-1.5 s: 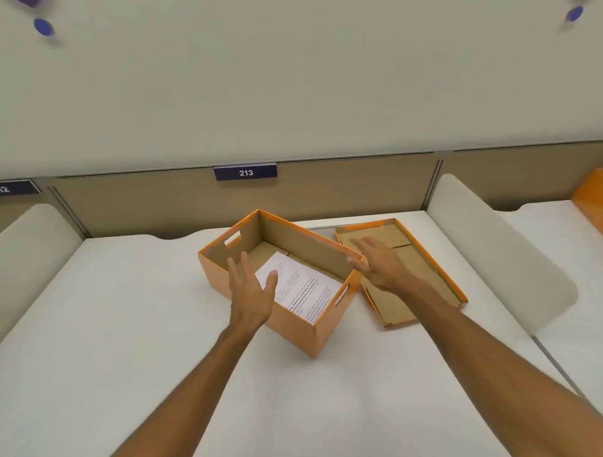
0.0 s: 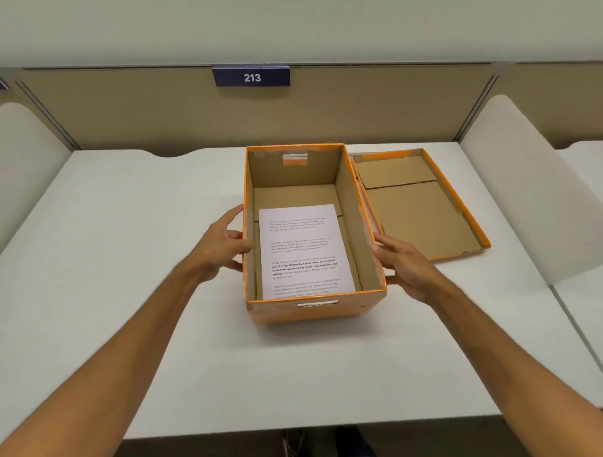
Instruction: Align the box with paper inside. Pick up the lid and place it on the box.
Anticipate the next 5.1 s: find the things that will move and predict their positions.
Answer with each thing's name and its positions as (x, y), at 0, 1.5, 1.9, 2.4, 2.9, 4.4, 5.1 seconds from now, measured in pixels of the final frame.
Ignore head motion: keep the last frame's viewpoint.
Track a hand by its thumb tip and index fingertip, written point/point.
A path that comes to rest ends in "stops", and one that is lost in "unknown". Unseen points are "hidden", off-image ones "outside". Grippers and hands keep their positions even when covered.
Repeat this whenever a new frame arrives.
orange cardboard box: (307, 236) (298, 257) (298, 251) stops
orange box lid: (416, 205) (416, 205) (416, 205) (416, 205) (422, 205) (447, 153) (379, 157)
left hand: (258, 244)/(247, 206) (271, 244)/(255, 217) (356, 227)/(354, 209) (425, 231)/(407, 218) (399, 254)/(401, 248) (412, 188)/(399, 189) (344, 193)/(328, 174)
right hand: (370, 248)/(361, 235) (378, 263)/(375, 256) (410, 251)/(408, 241) (446, 252)/(443, 237) (431, 266)/(425, 256) (514, 176)/(521, 163) (453, 189)/(451, 186)

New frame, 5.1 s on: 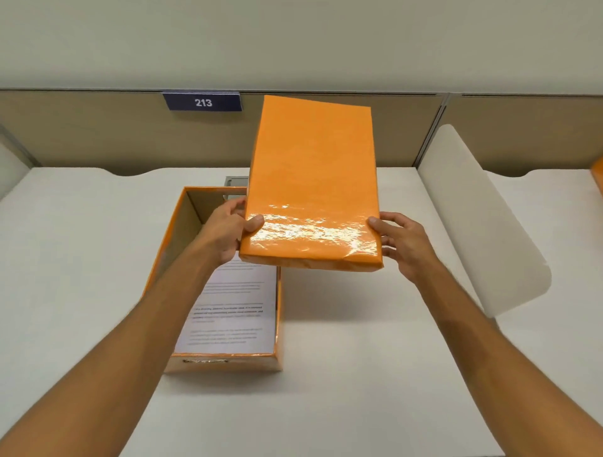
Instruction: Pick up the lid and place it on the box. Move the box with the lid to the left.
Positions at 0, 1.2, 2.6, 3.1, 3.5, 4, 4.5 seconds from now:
orange cardboard box: (221, 287) (221, 287) (221, 287) (221, 287) (221, 287) (221, 287) (205, 369)
orange box lid: (314, 184) (230, 252) (237, 263) (241, 271) (244, 274) (235, 269) (235, 267)
left hand: (262, 221)/(253, 201) (150, 306)/(148, 279) (171, 241)/(157, 227) (172, 213)/(170, 205) (175, 216)/(173, 206) (158, 264)/(156, 242) (156, 273)/(155, 251)
right hand: (369, 219)/(374, 215) (269, 299)/(284, 287) (260, 248)/(283, 227) (259, 224)/(279, 202) (260, 227)/(280, 207) (268, 263)/(280, 240) (274, 277)/(284, 251)

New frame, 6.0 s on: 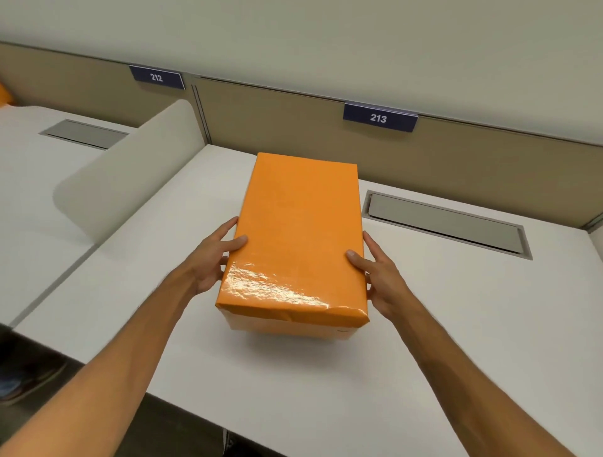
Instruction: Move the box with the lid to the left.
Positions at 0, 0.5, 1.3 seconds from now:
orange cardboard box: (290, 327) (215, 254) (188, 222)
orange box lid: (300, 237) (235, 184) (207, 163)
left hand: (246, 237)/(238, 220) (189, 175)/(192, 165) (169, 158)/(174, 151)
right hand: (348, 249)/(362, 234) (268, 195)/(291, 190) (226, 170)/(254, 169)

